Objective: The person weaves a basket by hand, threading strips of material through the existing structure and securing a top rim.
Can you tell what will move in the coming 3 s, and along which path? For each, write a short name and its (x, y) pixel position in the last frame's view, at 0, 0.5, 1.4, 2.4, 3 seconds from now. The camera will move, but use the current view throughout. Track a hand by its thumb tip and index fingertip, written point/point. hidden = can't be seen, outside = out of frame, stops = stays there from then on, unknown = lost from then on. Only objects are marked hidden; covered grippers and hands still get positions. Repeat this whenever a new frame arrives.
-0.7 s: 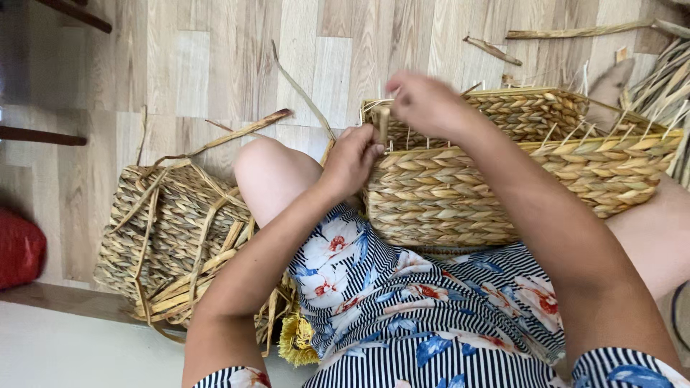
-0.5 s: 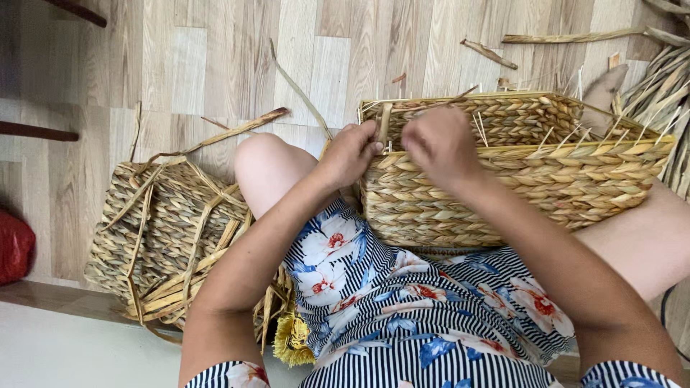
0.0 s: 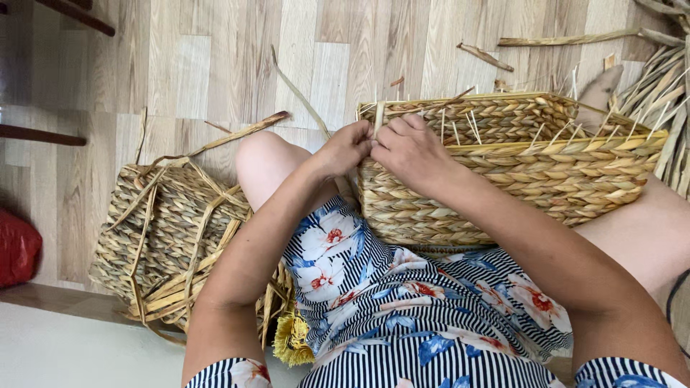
dried weaving strip: (378, 116) (381, 215) (394, 137) (372, 125) (377, 125)
right hand: (382, 155)/(380, 154) (402, 259)/(401, 256) (403, 121)/(397, 117) (382, 116)/(382, 120) (390, 130)/(386, 118)

